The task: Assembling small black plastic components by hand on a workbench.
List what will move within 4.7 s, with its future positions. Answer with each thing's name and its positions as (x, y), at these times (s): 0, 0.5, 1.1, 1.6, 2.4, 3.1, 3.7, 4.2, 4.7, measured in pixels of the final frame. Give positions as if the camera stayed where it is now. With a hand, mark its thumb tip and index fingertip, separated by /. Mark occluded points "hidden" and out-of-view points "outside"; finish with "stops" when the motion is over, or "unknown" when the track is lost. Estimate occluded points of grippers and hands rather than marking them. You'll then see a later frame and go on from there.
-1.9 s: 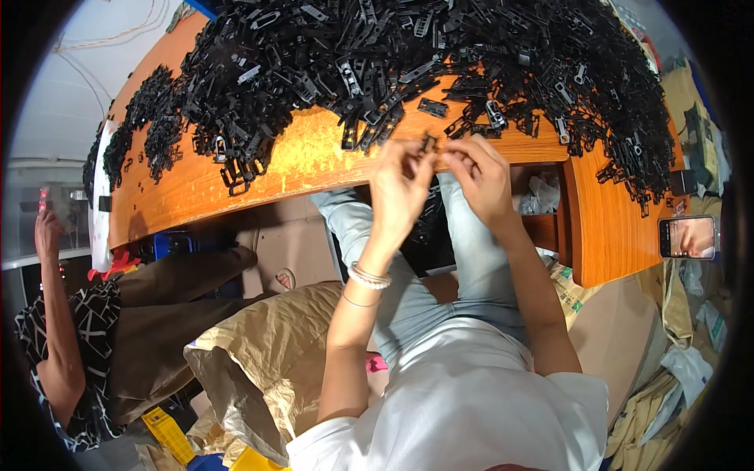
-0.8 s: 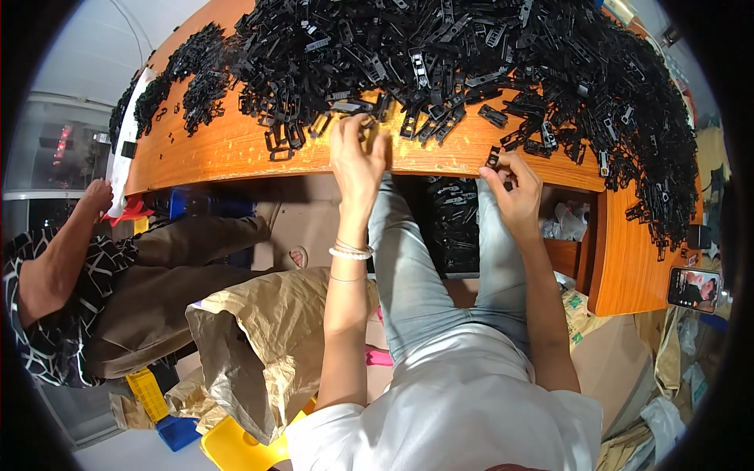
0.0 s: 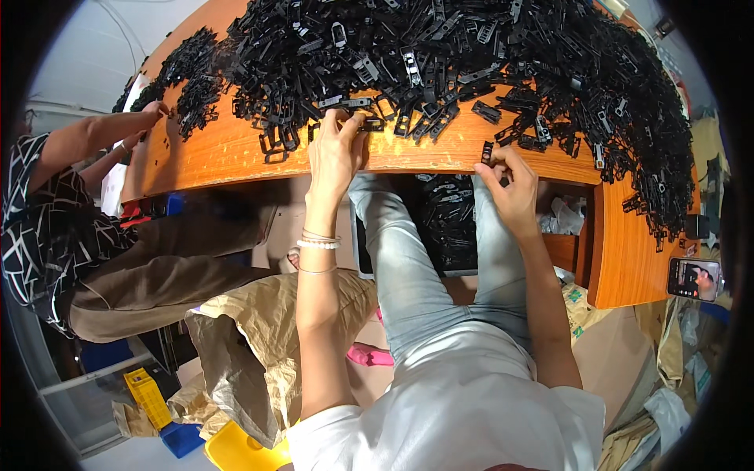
small black plastic latch insert: (487, 153) (475, 153) (462, 152) (461, 187) (472, 198) (477, 199) (479, 198) (511, 173) (524, 179)
black rectangular plastic frame: (370, 124) (367, 132) (352, 142) (442, 186) (465, 198) (473, 200) (477, 198) (509, 174) (521, 181)
left hand: (359, 134)/(358, 116) (364, 134)/(359, 121) (353, 148)/(342, 134) (451, 200)/(449, 173) (465, 210)/(466, 184) (465, 198)/(467, 184) (465, 191)/(464, 196) (481, 96)/(478, 97) (519, 48)/(525, 40)
right hand: (481, 164)/(492, 163) (483, 165)/(486, 157) (469, 164)/(471, 157) (475, 199)/(475, 190) (484, 218)/(484, 207) (487, 221)/(493, 210) (490, 214)/(496, 208) (523, 185)/(520, 183) (537, 184)/(531, 187)

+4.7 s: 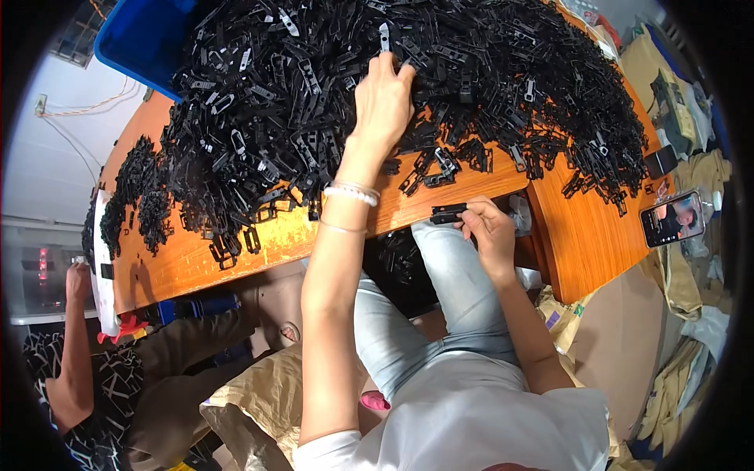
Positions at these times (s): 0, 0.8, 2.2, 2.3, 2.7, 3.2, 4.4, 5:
small black plastic latch insert: (449, 212) (441, 209) (434, 203) (433, 202) (431, 199) (411, 224) (393, 260) hidden
long black plastic lever: (390, 65) (428, 211) (425, 202) (425, 200) (424, 198) (402, 225) (388, 260) hidden
long black plastic base plate: hidden hidden hidden hidden (367, 152) (383, 179) (392, 265) hidden
left hand: (403, 83)/(406, 71) (415, 196)/(421, 226) (381, 99)/(362, 103) (372, 103)/(356, 107) (349, 123)/(353, 125) (363, 188)/(380, 179) (385, 271)/(382, 250) (293, 207)/(291, 200)
right hand: (463, 212)/(459, 216) (456, 215)/(456, 216) (445, 207)/(443, 196) (444, 207)/(443, 196) (440, 208)/(439, 196) (423, 225)/(417, 212) (411, 251)/(398, 241) (414, 169)/(409, 160)

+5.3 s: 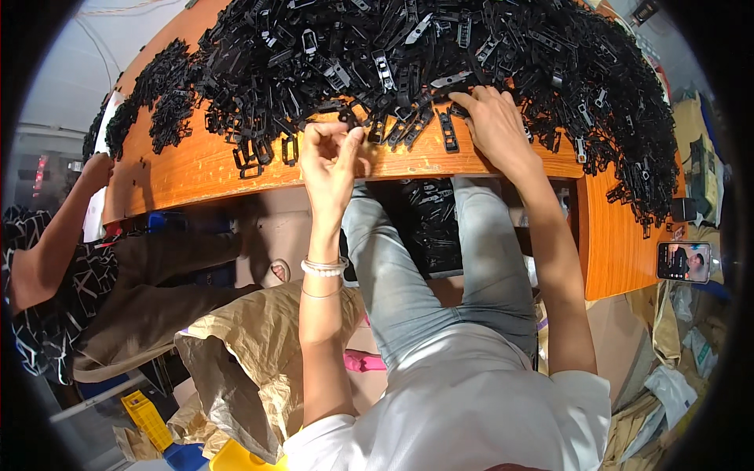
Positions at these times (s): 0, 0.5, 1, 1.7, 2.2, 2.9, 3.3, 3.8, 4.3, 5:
black rectangular plastic frame: (348, 122) (407, 153) (454, 140) (479, 118) (462, 118) (461, 151) (478, 173) (486, 185) (504, 171) (483, 184)
small black plastic latch insert: hidden hidden hidden (483, 112) (483, 100) (491, 143) (481, 172) (486, 181) (500, 170) (483, 183)
long black plastic lever: (449, 132) (449, 132) (449, 132) (449, 132) (449, 132) (449, 132) (449, 132) (449, 132) (444, 129) (468, 181)
left hand: (359, 132)/(344, 120) (412, 165)/(408, 139) (463, 157)/(451, 137) (483, 138)/(467, 119) (476, 129)/(460, 117) (459, 165)/(451, 138) (473, 191)/(465, 156) (475, 196)/(470, 165) (445, 148)/(434, 147) (479, 184)/(477, 189)
right hand: (469, 113)/(461, 95) (480, 116)/(484, 104) (482, 108)/(485, 108) (476, 89)/(484, 110) (494, 92)/(490, 94) (504, 151)/(502, 143) (500, 183)/(498, 171) (498, 199)/(497, 184) (517, 183)/(515, 177) (494, 189)/(495, 177)

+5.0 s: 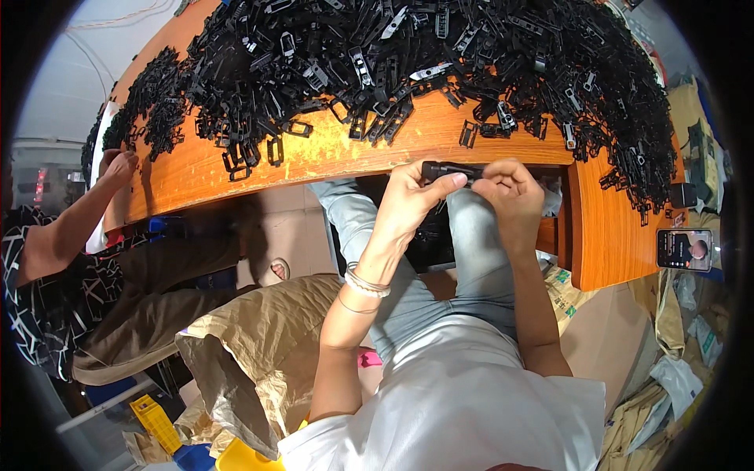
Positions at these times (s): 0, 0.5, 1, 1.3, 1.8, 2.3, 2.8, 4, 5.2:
small black plastic latch insert: (465, 173) (479, 163) (473, 159) (481, 169) (458, 176) (446, 191) hidden hidden hidden
long black plastic lever: (448, 172) (473, 159) (468, 155) (477, 166) (453, 169) (439, 189) hidden hidden hidden
long black plastic base plate: hidden hidden (437, 50) (456, 121) (457, 186) (444, 197) hidden hidden hidden
small black plastic latch insert: (468, 134) (468, 134) (468, 134) (468, 134) (468, 134) (468, 134) (468, 133) (433, 158) (479, 162)
black rectangular plastic frame: (341, 110) (341, 110) (341, 110) (341, 110) (341, 110) (341, 110) (336, 117) (423, 160) (477, 163)
left hand: (461, 174)/(459, 180) (440, 61)/(442, 60) (440, 55)/(424, 51) (444, 123)/(447, 120) (452, 202)/(452, 173) (441, 209)/(442, 183) (341, 127)/(339, 119) (424, 173)/(417, 144) (412, 135)/(402, 130)
right hand: (477, 179)/(478, 166) (494, 165)/(489, 153) (484, 163)/(483, 151) (496, 171)/(491, 156) (476, 192)/(478, 173) (468, 191)/(462, 172) (479, 157)/(473, 150) (452, 180)/(445, 159) (488, 177)/(487, 165)

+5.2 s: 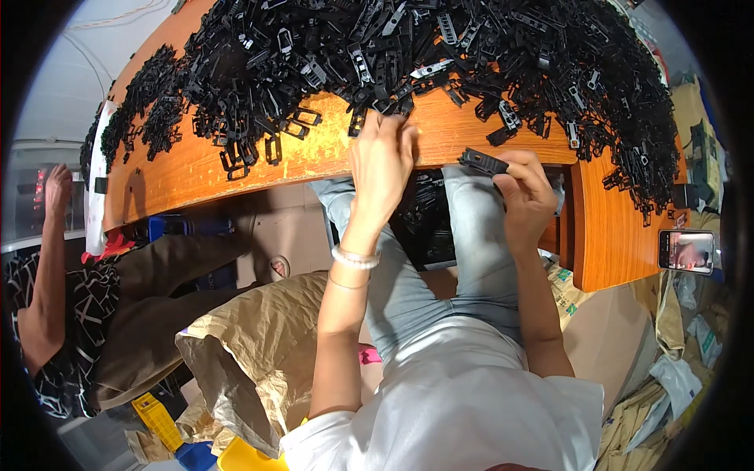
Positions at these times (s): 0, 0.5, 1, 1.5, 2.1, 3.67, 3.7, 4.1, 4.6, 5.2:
small black plastic latch insert: (483, 162) (465, 153) (455, 162) (481, 153) (469, 150) (436, 193) (433, 197) hidden hidden hidden
black rectangular plastic frame: (481, 164) (463, 153) (452, 164) hidden hidden hidden hidden hidden hidden hidden
long black plastic lever: (399, 113) (434, 150) (438, 158) (472, 150) (462, 146) (431, 192) (428, 196) hidden hidden hidden
black rectangular plastic frame: (306, 117) (306, 117) (306, 117) (306, 117) (306, 117) (306, 117) (306, 117) (308, 106) (405, 157) (427, 183)
small black plastic latch insert: hidden hidden hidden hidden hidden (460, 98) (460, 98) (460, 98) (440, 140) (431, 183)
left hand: (414, 132)/(404, 128) (435, 162)/(438, 150) (450, 173)/(450, 165) (447, 74)/(445, 75) (455, 27)/(433, 26) (407, 177)/(404, 156) (380, 162)/(376, 145) (309, 121)/(308, 114) (399, 165)/(401, 131) (419, 164)/(445, 161)
right hand: (491, 177)/(490, 165) (490, 151)/(476, 156) (464, 175)/(465, 165) (492, 158)/(488, 145) (477, 157)/(477, 143) (459, 192)/(446, 179) (456, 194)/(443, 181) (465, 116)/(466, 110) (467, 144)/(462, 140) (460, 181)/(444, 173)

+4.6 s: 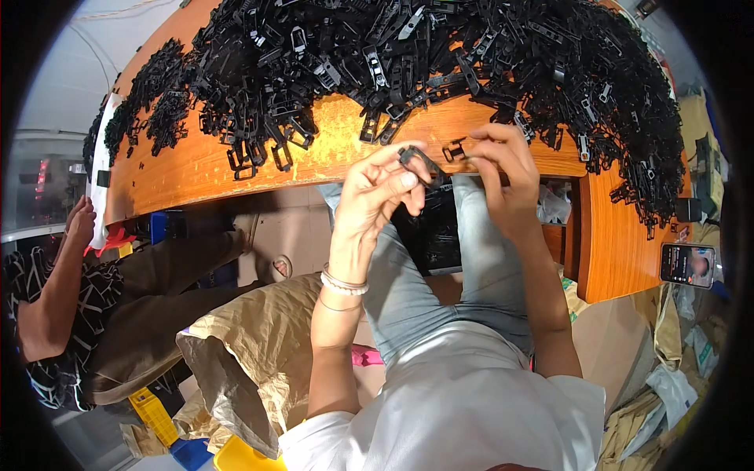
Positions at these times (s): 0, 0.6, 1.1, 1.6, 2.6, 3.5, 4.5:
black rectangular plastic frame: (421, 166) (442, 193) (503, 174) (507, 164) (487, 166) hidden hidden
small black plastic latch insert: (456, 150) (445, 193) (503, 173) (505, 163) (489, 165) (484, 160) (483, 152)
long black plastic lever: hidden hidden (465, 64) (461, 64) (469, 160) (473, 158) (472, 150)
left hand: (412, 173)/(416, 139) (433, 173)/(459, 171) (467, 93)/(474, 79) (463, 84)/(472, 67) (482, 181)/(483, 166) (459, 91)/(457, 82) (450, 85)/(440, 64)
right hand: (481, 154)/(476, 150) (473, 191)/(458, 183) (514, 188)/(512, 174) (517, 180)/(511, 167) (506, 173)/(503, 165) (494, 166)/(491, 152) (489, 161)/(488, 146)

